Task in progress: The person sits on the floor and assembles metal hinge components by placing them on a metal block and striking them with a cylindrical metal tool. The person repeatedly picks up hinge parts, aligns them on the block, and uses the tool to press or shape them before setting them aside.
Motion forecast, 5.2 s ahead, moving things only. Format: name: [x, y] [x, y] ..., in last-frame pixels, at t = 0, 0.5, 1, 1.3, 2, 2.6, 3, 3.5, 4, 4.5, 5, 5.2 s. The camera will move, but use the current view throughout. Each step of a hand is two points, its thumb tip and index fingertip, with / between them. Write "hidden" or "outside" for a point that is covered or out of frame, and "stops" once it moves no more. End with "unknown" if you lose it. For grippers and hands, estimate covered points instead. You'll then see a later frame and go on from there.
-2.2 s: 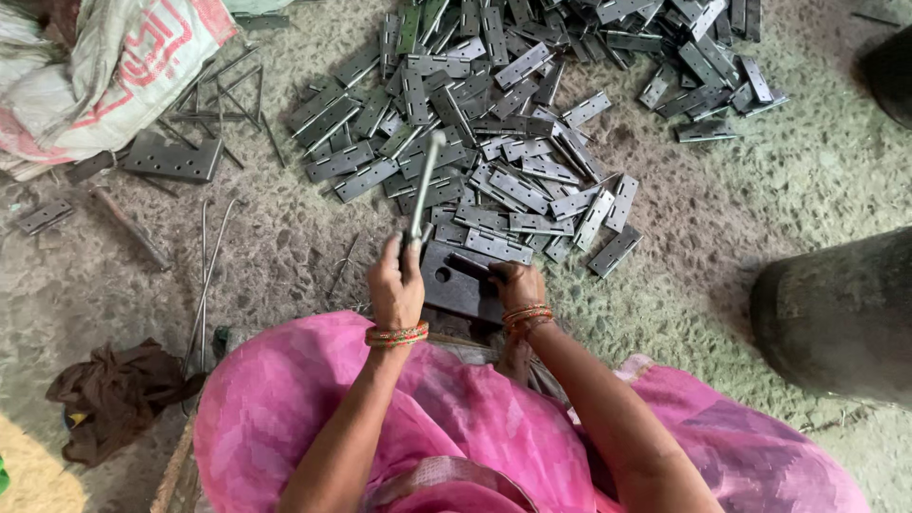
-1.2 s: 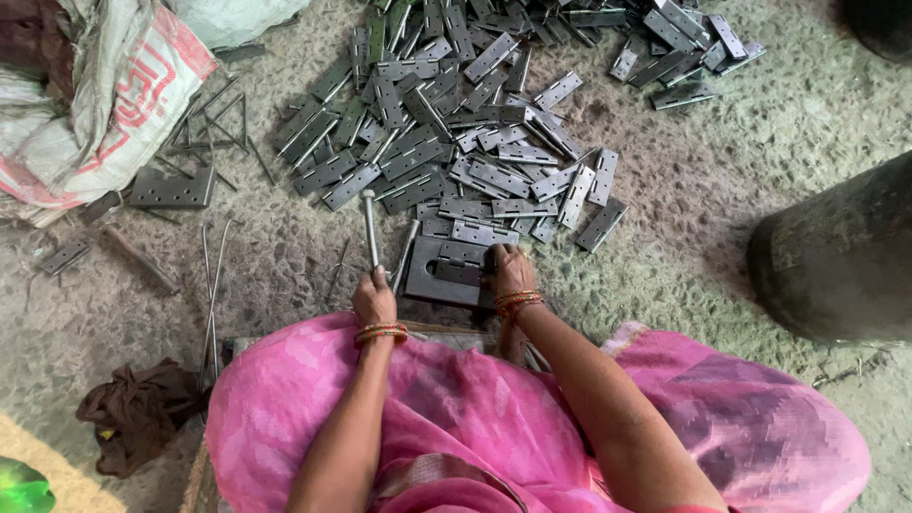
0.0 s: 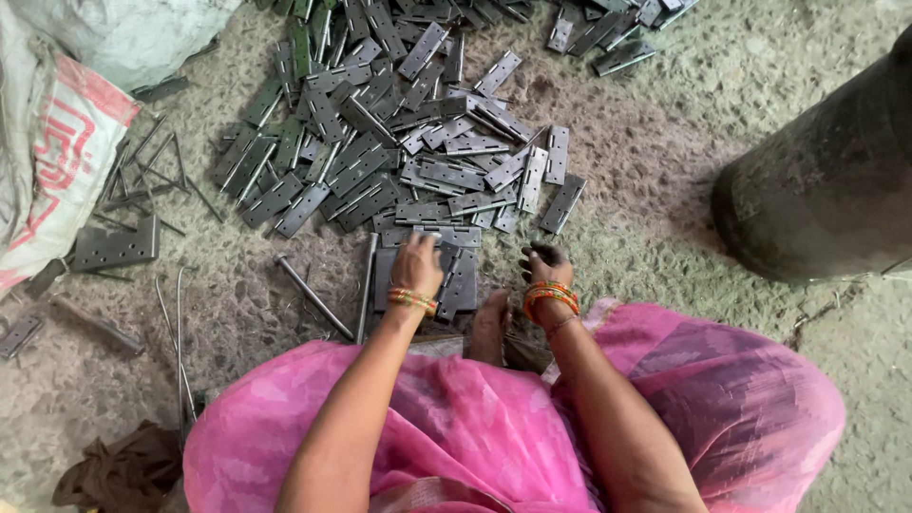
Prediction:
steel butt hinge: [450, 237] [435, 236] [418, 234] [388, 260] [361, 217] [452, 275] [445, 272] [445, 272] [458, 275] stops
left hand: [435, 254]/[434, 240] [480, 241]/[481, 233] [423, 242]/[410, 225] [387, 284]/[377, 277] [383, 245]/[364, 235] [446, 305]/[427, 290] [425, 291]/[424, 293] [433, 299]/[422, 289] [439, 300]/[422, 275] [421, 235]/[418, 217] [420, 233]/[424, 221] [427, 230]/[430, 218]
right hand: [532, 254]/[532, 243] [521, 249]/[523, 239] [515, 247]/[512, 238] [489, 254]/[480, 248] [474, 265]/[464, 262] [449, 266]/[452, 272] [442, 275]/[443, 267] [455, 278]/[455, 269] [481, 262]/[493, 247] [495, 261]/[500, 249] [487, 263]/[491, 251] [488, 265]/[491, 253]

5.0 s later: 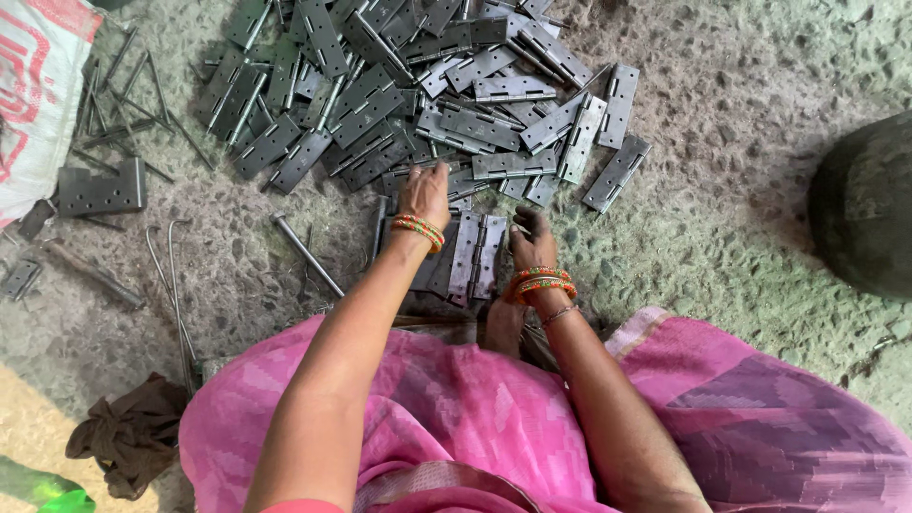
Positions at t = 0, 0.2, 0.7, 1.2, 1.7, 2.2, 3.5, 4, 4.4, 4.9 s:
steel butt hinge: [450, 181] [450, 181] [440, 174] [281, 164] [404, 244] [458, 230] [472, 244] [470, 268] stops
left hand: [434, 189]/[439, 172] [442, 185]/[446, 169] [420, 181]/[426, 176] [306, 192]/[275, 173] [388, 260]/[384, 235] [449, 254]/[446, 236] [414, 250]/[426, 250] [403, 253]/[411, 252] [404, 255]/[411, 253] [406, 245]/[402, 235]
right hand: [514, 226]/[520, 209] [515, 227]/[520, 211] [513, 226]/[513, 210] [516, 220]/[517, 204] [504, 210]/[508, 192] [460, 233]/[463, 228] [488, 233]/[490, 224] unknown

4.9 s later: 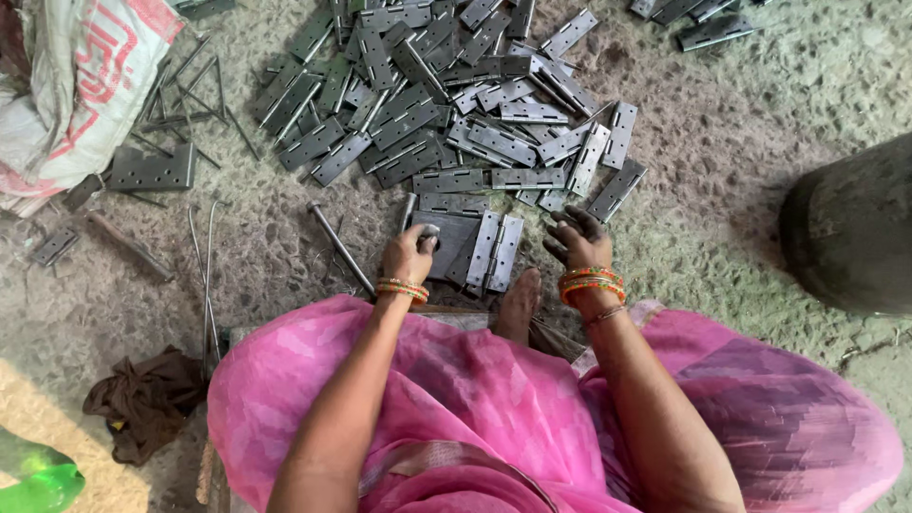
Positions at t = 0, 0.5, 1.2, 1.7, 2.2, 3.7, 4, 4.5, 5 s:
steel butt hinge: [452, 204] [452, 204] [467, 196] [482, 237] [479, 246] hidden hidden hidden hidden
steel butt hinge: [500, 144] [500, 144] [500, 144] [500, 144] [500, 144] [500, 144] [503, 142] [422, 92] [435, 227]
left hand: [434, 238]/[431, 229] [458, 198]/[463, 194] [450, 203]/[462, 194] [470, 239]/[464, 224] [451, 218]/[446, 204] [470, 200]/[483, 165] [462, 173]/[472, 156] [408, 140]/[395, 132] [430, 254]/[418, 243]
right hand: [564, 223]/[570, 206] [525, 239]/[536, 224] [511, 249]/[519, 228] [516, 245]/[520, 226] [517, 242]/[521, 226] [522, 239]/[524, 223] [524, 238]/[525, 223] [529, 233]/[530, 219] [514, 236]/[513, 220]

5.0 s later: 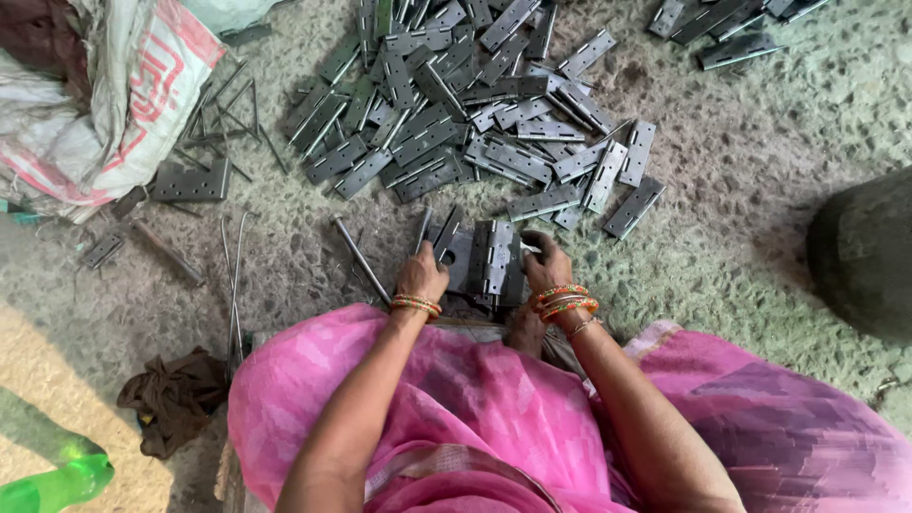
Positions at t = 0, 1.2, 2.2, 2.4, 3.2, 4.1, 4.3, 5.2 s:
steel butt hinge: [446, 235] [516, 251] [484, 247] [438, 184] [454, 223] [445, 230] [433, 223] [443, 220]
left hand: [440, 261]/[429, 249] [492, 284]/[484, 276] [465, 253]/[479, 261] [435, 238]/[442, 233] [440, 240]/[434, 244] [449, 240]/[458, 258] [441, 242]/[442, 248] [442, 233]/[448, 244]
right hand: [525, 247]/[525, 232] [516, 256]/[525, 241] [505, 254]/[507, 238] [515, 253]/[516, 238] [488, 290]/[483, 252] [489, 306]/[479, 263] stops

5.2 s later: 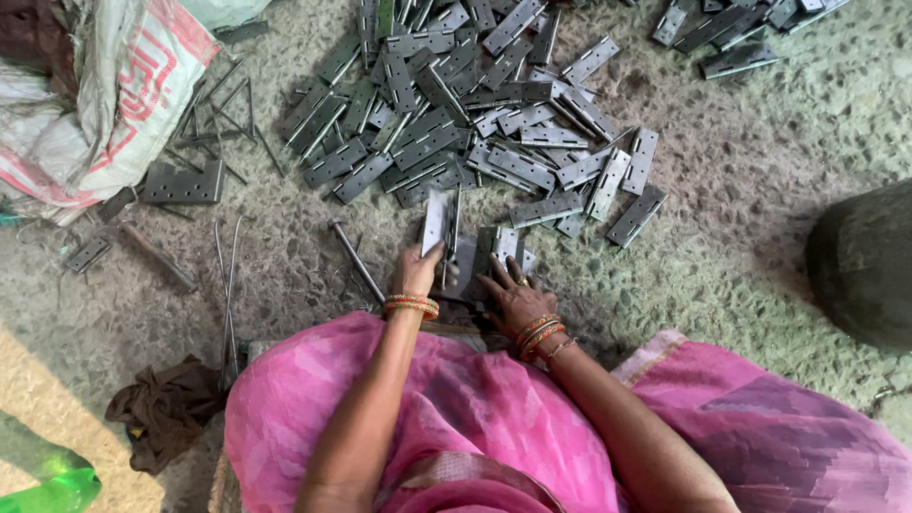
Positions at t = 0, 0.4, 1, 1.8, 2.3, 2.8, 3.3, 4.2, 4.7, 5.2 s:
steel butt hinge: [442, 225] [447, 245] [407, 192] [444, 223] [448, 249] [383, 237] [363, 233] stops
steel butt hinge: [547, 209] [547, 209] [547, 209] [547, 209] [547, 209] [547, 209] [547, 209] [519, 218] [434, 219] [391, 232]
left hand: [441, 239]/[446, 250] [447, 251]/[435, 260] [425, 230]/[428, 232] [432, 248]/[431, 253] [435, 263]/[430, 265] [383, 248]/[385, 255] [352, 254]/[346, 249] [420, 249]/[416, 243] [428, 254]/[410, 216] [423, 239]/[420, 237]
right hand: [488, 316]/[481, 273] [488, 315]/[483, 275] [486, 315]/[482, 276] [489, 313]/[485, 282] [490, 310]/[484, 280] [506, 294]/[502, 269] [569, 228]/[578, 210] [543, 230]/[551, 212] [478, 216]/[480, 208] [472, 212]/[464, 201]

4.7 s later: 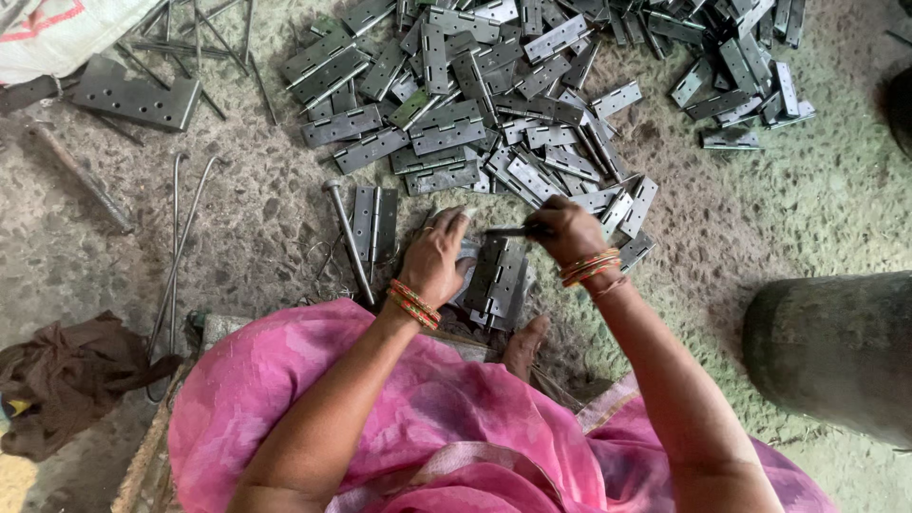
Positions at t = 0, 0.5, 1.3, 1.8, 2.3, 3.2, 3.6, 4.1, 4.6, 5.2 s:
steel butt hinge: [516, 231] [466, 232] [469, 240] [473, 238] [495, 261] [507, 247] [435, 208] [483, 187] [509, 150] [509, 150]
left hand: [472, 260]/[465, 216] [466, 243]/[459, 239] [469, 255]/[457, 241] [449, 254]/[446, 236] [488, 283]/[478, 268] [507, 262]/[494, 260] [436, 220]/[425, 225] [481, 199]/[468, 202] [469, 206]/[461, 182] [450, 198]/[460, 170]
right hand: [527, 232]/[530, 225] [537, 229]/[531, 216] [501, 267]/[497, 254] [495, 271]/[495, 256] [508, 246]/[499, 246] [522, 240]/[506, 248] [509, 252]/[505, 244] [624, 282]/[618, 271] [604, 271]/[601, 262] [590, 271]/[586, 263]

